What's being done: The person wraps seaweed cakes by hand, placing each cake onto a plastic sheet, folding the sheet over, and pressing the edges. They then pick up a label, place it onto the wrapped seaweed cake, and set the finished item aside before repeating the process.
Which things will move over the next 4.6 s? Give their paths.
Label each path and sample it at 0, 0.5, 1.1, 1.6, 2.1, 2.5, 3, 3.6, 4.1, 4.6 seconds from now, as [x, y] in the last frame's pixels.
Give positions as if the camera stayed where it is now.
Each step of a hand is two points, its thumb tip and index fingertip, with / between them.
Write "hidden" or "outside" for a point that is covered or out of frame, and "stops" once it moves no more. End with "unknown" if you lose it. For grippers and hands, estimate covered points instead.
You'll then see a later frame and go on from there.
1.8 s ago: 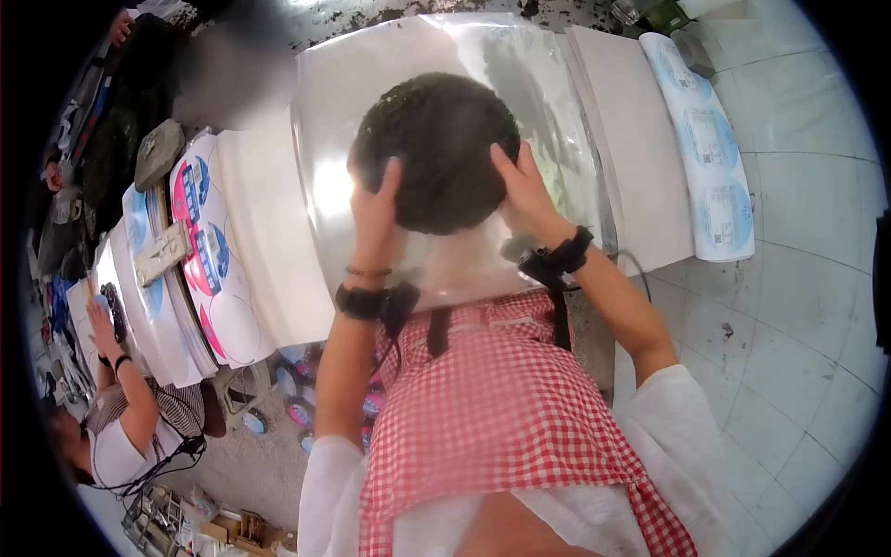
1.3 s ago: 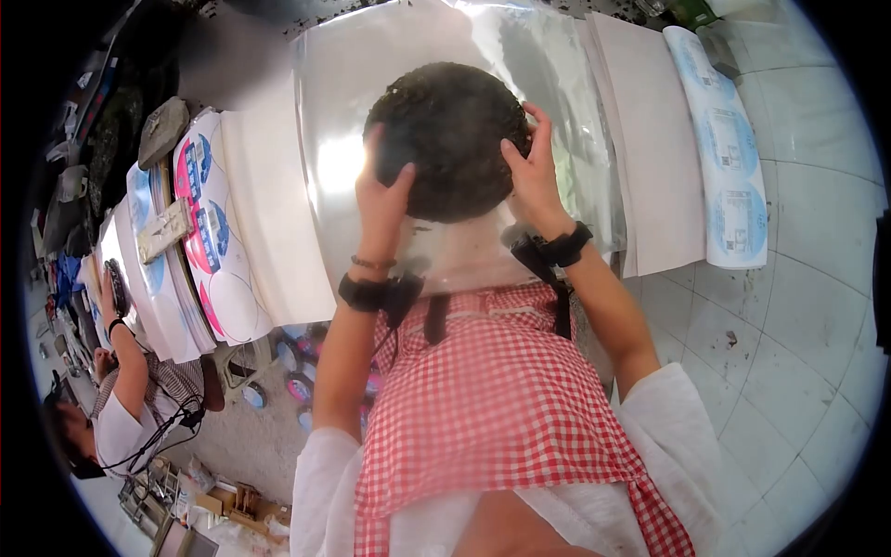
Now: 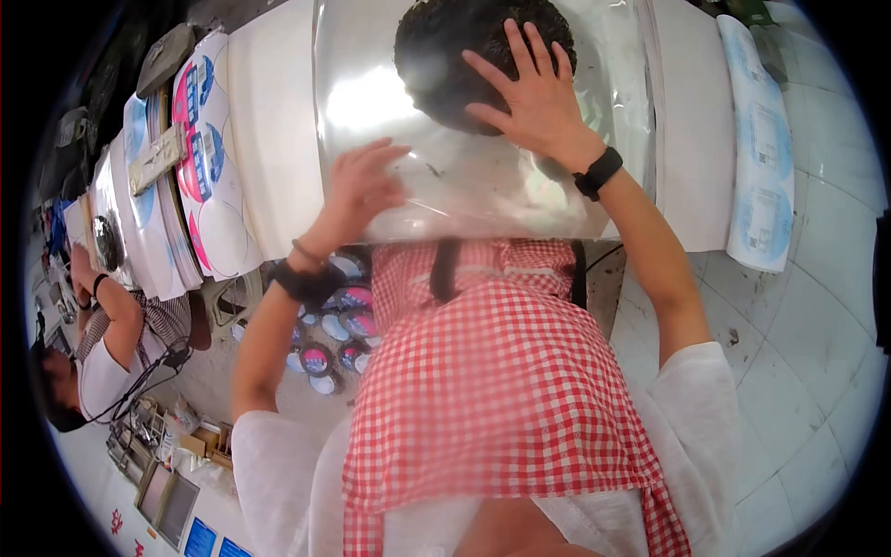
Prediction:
clear plastic sheet: [476, 91] [481, 79] [479, 63] [478, 61] [481, 63] [484, 64] [479, 67] [473, 70] [460, 59] [453, 54]
left hand: [400, 207]/[392, 200] [439, 82]/[419, 73] [478, 88]/[455, 44] [480, 70]/[470, 51] [475, 61]/[454, 26] [483, 67]/[452, 32] [499, 54]/[473, 8] [495, 43]/[511, 18] [499, 39]/[499, 32] [491, 36]/[489, 25]
right hand: [471, 105]/[464, 58] [513, 120]/[502, 112] [497, 85]/[502, 49] [491, 73]/[507, 43] [481, 78]/[495, 41] [477, 69]/[482, 26] [483, 63]/[488, 27] [508, 72]/[534, 14] [670, 124]/[678, 110] [741, 224]/[742, 222]

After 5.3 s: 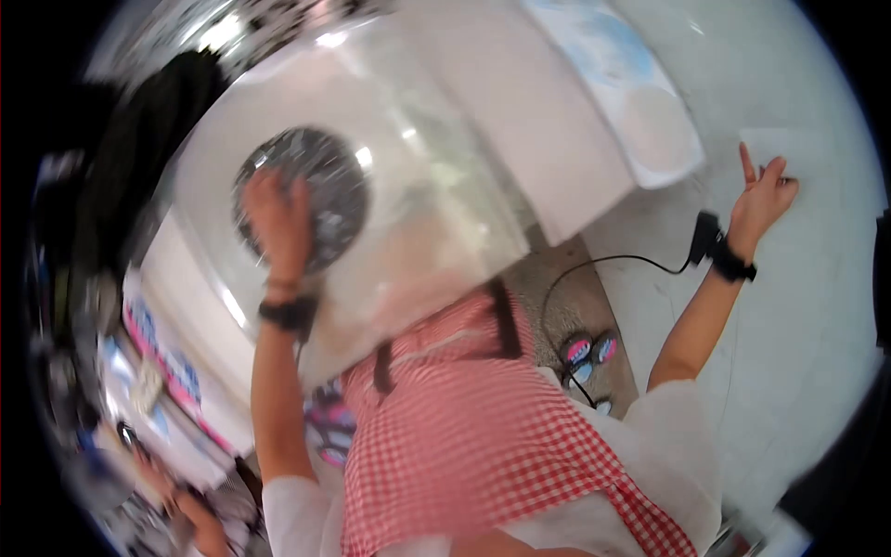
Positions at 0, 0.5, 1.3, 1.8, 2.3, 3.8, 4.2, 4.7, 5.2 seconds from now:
round dark seaweed cake: [302, 199] [290, 204] [250, 229] [233, 268] [201, 274] [246, 215] [254, 197] [246, 198] [291, 543]
clear plastic sheet: [302, 199] [290, 204] [250, 229] [233, 268] [201, 274] [246, 215] [254, 197] [246, 198] [291, 543]
round light blue label: [479, 138] [271, 202] [268, 217] [264, 230] hidden hidden hidden hidden [295, 546]
round pink and blue label: [180, 376] [180, 376] [180, 376] [180, 376] [184, 380] hidden [271, 184] [286, 183] hidden
left hand: [299, 182]/[279, 175] [332, 205]/[307, 184] [217, 249]/[214, 219] [271, 246]/[249, 230] [197, 362]/[187, 363] [162, 431]/[144, 429] [294, 231]/[281, 200] [255, 184]/[228, 171] [214, 439]/[186, 403]
right hand: [763, 149]/[761, 155] [337, 208]/[297, 207] [268, 230]/[248, 202] [343, 169]/[358, 122] [309, 252]/[272, 220] [322, 156]/[334, 106] [328, 154]/[329, 112] [334, 155]/[322, 118] [227, 202]/[202, 187]

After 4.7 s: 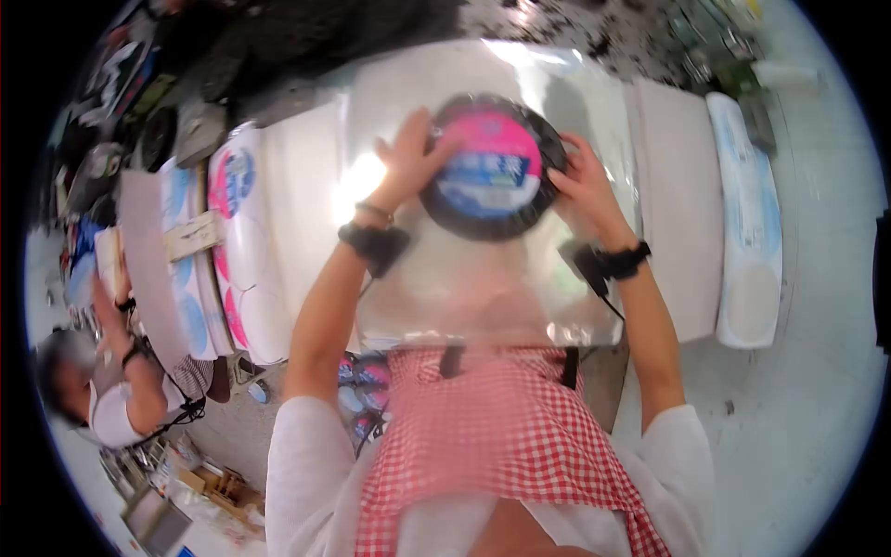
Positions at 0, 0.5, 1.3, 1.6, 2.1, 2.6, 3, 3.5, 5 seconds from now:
round dark seaweed cake: [490, 167] [280, 480] hidden hidden hidden hidden hidden hidden hidden
clear plastic sheet: [490, 167] [280, 480] hidden hidden hidden hidden hidden hidden hidden
round dark seaweed cake: hidden hidden [405, 109] [481, 216] [490, 209] [516, 198] [513, 197] [512, 209] [503, 201]
clear plastic sheet: [487, 202] [487, 202] [487, 202] [487, 202] [487, 202] [487, 202] [498, 206] [498, 208] [508, 186]
left hand: [455, 145]/[429, 112] [260, 341]/[245, 285] [350, 126]/[348, 103] [436, 211]/[418, 182] [435, 233]/[407, 199] [438, 320]/[454, 288] [419, 329]/[415, 317] [419, 233]/[416, 235] [501, 211]/[497, 188]
right hand: [546, 177]/[551, 137] [465, 154]/[440, 118] [515, 133]/[527, 100] [534, 198]/[546, 173] [469, 240]/[458, 202] [496, 226]/[486, 188] [492, 226]/[483, 187] [504, 256]/[504, 243] [514, 219]/[529, 184]

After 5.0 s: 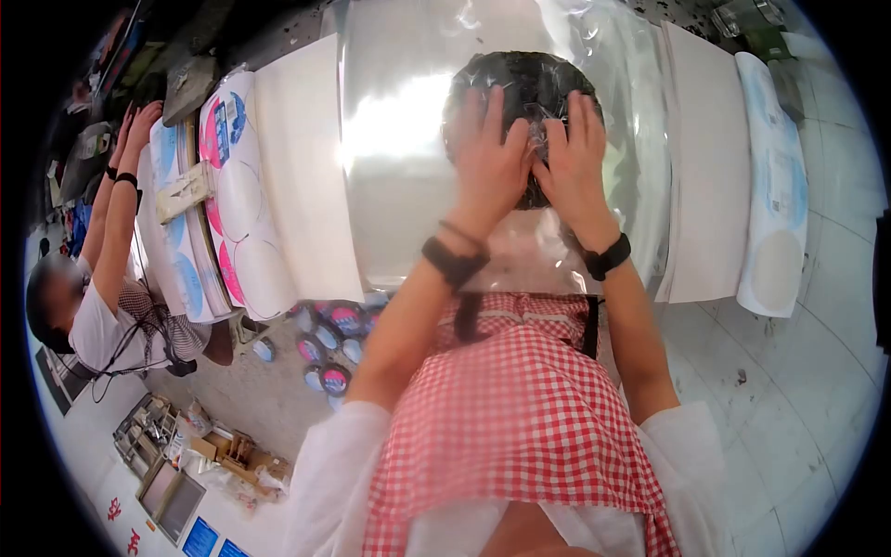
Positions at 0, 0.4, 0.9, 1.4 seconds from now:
clear plastic sheet: [523, 123] [517, 122] [519, 129] [505, 132]
left hand: [522, 140]/[518, 114] [523, 141]/[504, 108] [531, 147]/[509, 106] [527, 110]/[557, 86]
right hand: [535, 150]/[554, 112] [523, 134]/[540, 87] [524, 133]/[537, 94] [551, 151]/[575, 93]

